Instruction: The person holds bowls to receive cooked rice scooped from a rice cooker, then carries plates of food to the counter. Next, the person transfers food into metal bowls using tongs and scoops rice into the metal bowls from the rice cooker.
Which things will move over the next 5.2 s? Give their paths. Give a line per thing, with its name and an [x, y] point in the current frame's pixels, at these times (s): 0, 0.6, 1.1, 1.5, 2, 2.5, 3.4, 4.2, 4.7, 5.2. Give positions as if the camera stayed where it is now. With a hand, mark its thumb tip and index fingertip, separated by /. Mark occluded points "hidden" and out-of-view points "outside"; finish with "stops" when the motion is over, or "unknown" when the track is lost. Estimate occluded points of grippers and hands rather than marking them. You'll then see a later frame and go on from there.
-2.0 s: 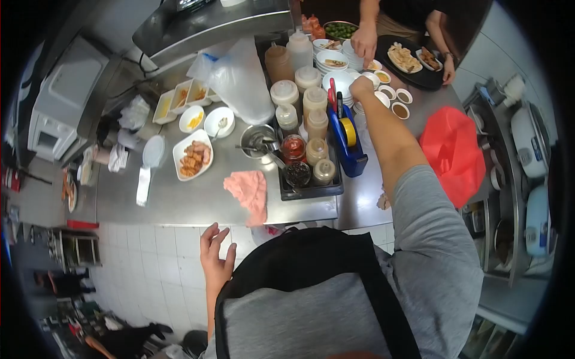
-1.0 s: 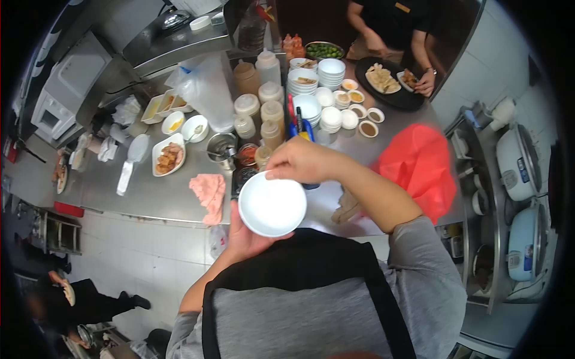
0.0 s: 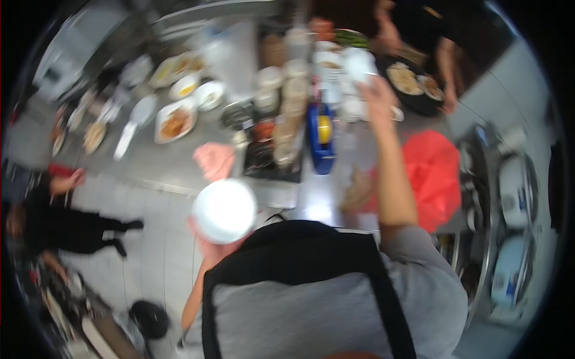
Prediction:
white bowl: [359, 66] [255, 261] [396, 292] [473, 259] [498, 223] [506, 226] [505, 195] [501, 146] [493, 144] [492, 129]
white bowl: [225, 211] [254, 259] [393, 290] [471, 264] [496, 225] hidden hidden hidden hidden hidden
steel rice cooker lid: [531, 187] [531, 187] [531, 187] [531, 187] [531, 187] [531, 189] [532, 259] [525, 274] [530, 265] [535, 255]
left hand: [186, 215]/[221, 195] [226, 246]/[257, 238] [399, 300]/[403, 274] [472, 262]/[471, 257] [496, 218]/[496, 215] [506, 218]/[508, 215] [507, 188]/[504, 191] [499, 136]/[502, 145] [491, 135]/[488, 137] [492, 121]/[490, 125]
right hand: [359, 85]/[367, 80] [264, 285]/[254, 257] [397, 295]/[404, 280] [476, 295]/[480, 286] [505, 296]/[508, 292] [541, 213]/[543, 207] unknown

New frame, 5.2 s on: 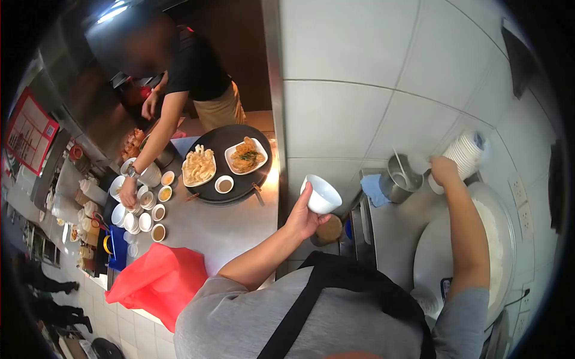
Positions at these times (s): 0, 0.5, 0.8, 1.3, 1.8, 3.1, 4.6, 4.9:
white bowl: [321, 195] [466, 236] [498, 271] [492, 261] [491, 248] [487, 249] [489, 232] [490, 230]
translucent plastic rice paddle: [419, 163] [522, 256] hidden hidden hidden hidden [496, 278] [497, 266]
left hand: [306, 182]/[321, 186] [456, 264]/[463, 218] [484, 308]/[501, 236] [483, 295]/[497, 232] [488, 283]/[490, 224] [481, 282]/[483, 223] [488, 262]/[487, 201] [494, 262]/[488, 204]
right hand: [436, 168]/[436, 168] [532, 257]/[534, 254] [515, 285]/[515, 285] [498, 310]/[500, 309] [491, 304]/[495, 302] [493, 300]/[495, 303] [495, 280]/[496, 284] [502, 273]/[503, 277]

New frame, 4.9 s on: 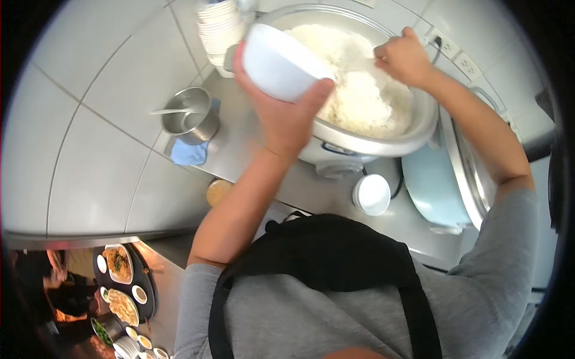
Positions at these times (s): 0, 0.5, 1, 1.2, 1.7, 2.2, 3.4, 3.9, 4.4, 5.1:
white bowl: [283, 65] [307, 65] [293, 68] [297, 68] [305, 63] [350, 27] [318, 6] [298, 9] [295, 30] [320, 31]
translucent plastic rice paddle: [367, 63] [361, 61] [355, 59] [360, 77] [357, 102] [375, 10] [366, 4] [353, 10] [353, 75] [375, 39]
left hand: [344, 90]/[246, 44] [349, 107]/[257, 46] [352, 94]/[261, 44] [349, 94]/[251, 44] [353, 89]/[265, 36] [355, 3]/[338, 21] outside outside [287, 24]/[269, 11] [292, 3]/[316, 14]
right hand: [383, 61]/[389, 63] [354, 42]/[355, 41] [378, 56]/[382, 60] [371, 86]/[374, 86] [378, 103]/[379, 107] [395, 17]/[395, 21] [376, 30]/[370, 10] [385, 23]/[373, 7] [368, 79]/[372, 83] [396, 43]/[391, 44]

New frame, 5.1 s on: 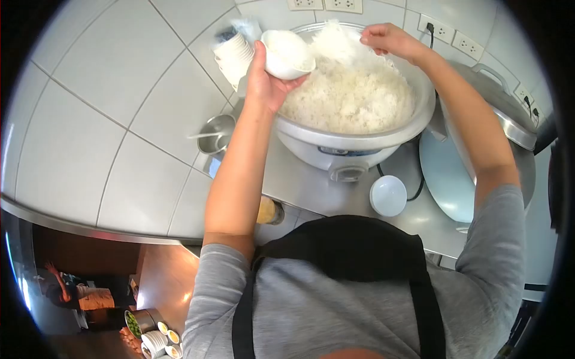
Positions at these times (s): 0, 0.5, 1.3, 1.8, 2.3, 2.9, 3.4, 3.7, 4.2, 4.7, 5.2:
white bowl: [287, 55] [315, 51] [303, 55] [292, 53] [293, 52] [294, 53] [291, 50] [289, 51] [290, 52] [217, 137] [212, 324]
translucent plastic rice paddle: [346, 45] [337, 29] [311, 48] [304, 55] [298, 39] [292, 31] [308, 23] [304, 24] [298, 27] hidden hidden
left hand: [255, 42]/[284, 42] [285, 34]/[315, 38] [271, 43]/[304, 43] [261, 46]/[288, 41] [254, 47]/[295, 40] [258, 47]/[293, 40] [254, 44]/[292, 33] [256, 45]/[293, 33] [253, 46]/[293, 32] [175, 162]/[209, 116] [210, 332]/[212, 321]
right hand: [364, 43]/[363, 45] [376, 37]/[353, 26] [350, 55]/[334, 46] [329, 64]/[318, 50] [348, 58]/[318, 43] [343, 27]/[307, 26] [351, 33]/[327, 17] [357, 41]/[330, 21] [344, 38]/[319, 24] outside outside

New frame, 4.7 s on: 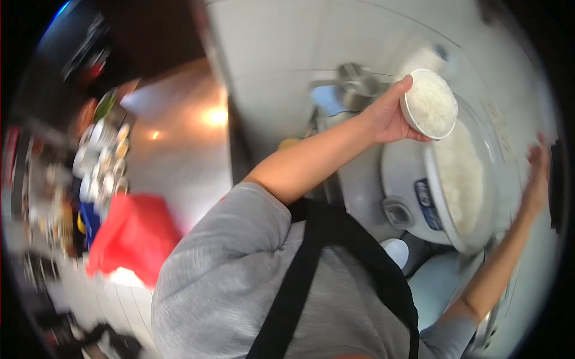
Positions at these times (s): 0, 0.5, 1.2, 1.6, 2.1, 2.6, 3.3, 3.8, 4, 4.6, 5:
white bowl: [429, 104] [173, 180] [149, 167] stops
white bowl: [395, 252] [395, 252] [392, 262] [399, 262] [375, 185] [455, 121] [457, 122] [460, 115] [469, 115] [497, 142] [495, 141]
translucent plastic rice paddle: hidden hidden hidden hidden hidden [471, 159] [464, 162] [453, 171] [487, 160] [527, 143] [520, 157]
left hand: [396, 70]/[429, 86] [159, 182]/[171, 175] [404, 260]/[409, 260] [415, 258]/[418, 258] [382, 168]/[388, 173] [462, 151]/[451, 90] [465, 154]/[447, 88] [473, 137]/[454, 85] [483, 104]/[476, 103] [494, 113]/[502, 141] [497, 111]/[503, 150]
right hand: [540, 147]/[539, 135] [544, 152]/[545, 140] [498, 183]/[497, 180] [480, 184]/[481, 185] [502, 170]/[500, 169] [478, 163]/[476, 166] [462, 176]/[463, 176] [460, 183]/[457, 180] [496, 177]/[492, 168] [534, 182]/[532, 156] [521, 195]/[528, 173]

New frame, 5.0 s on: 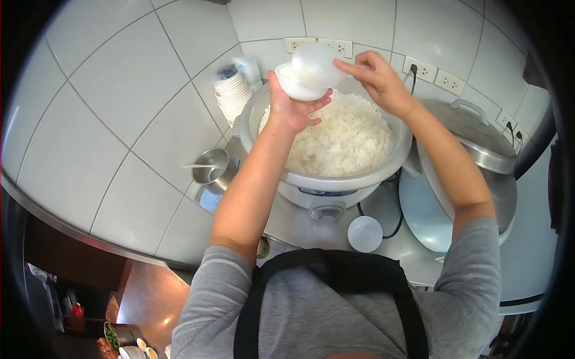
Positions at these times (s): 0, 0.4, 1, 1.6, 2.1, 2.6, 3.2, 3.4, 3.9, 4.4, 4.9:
white bowl: [301, 83] [300, 89] [265, 105] [256, 111] [257, 108] [302, 89] [300, 88] [295, 82] [292, 81] [292, 82] [294, 92]
translucent plastic rice paddle: [319, 64] [310, 67] [350, 97] [303, 139] [307, 155] [319, 85] [308, 81] [326, 53] [322, 59] [325, 81] [297, 79]
left hand: [268, 71]/[315, 75] [265, 76]/[317, 81] [227, 105]/[257, 90] [228, 118]/[241, 98] [226, 111]/[247, 95] [273, 75]/[305, 83] [272, 76]/[299, 78] [264, 76]/[293, 73] [264, 77]/[288, 69] [264, 78]/[289, 70] [262, 83]/[304, 85]
right hand: [365, 74]/[336, 61] [361, 71]/[327, 66] [362, 86]/[360, 89] [317, 147]/[324, 145] [326, 147]/[328, 148] [344, 93]/[331, 81] [344, 86]/[326, 77] [343, 82]/[338, 64] [341, 83]/[335, 68] [337, 102]/[333, 93] [340, 93]/[320, 78]

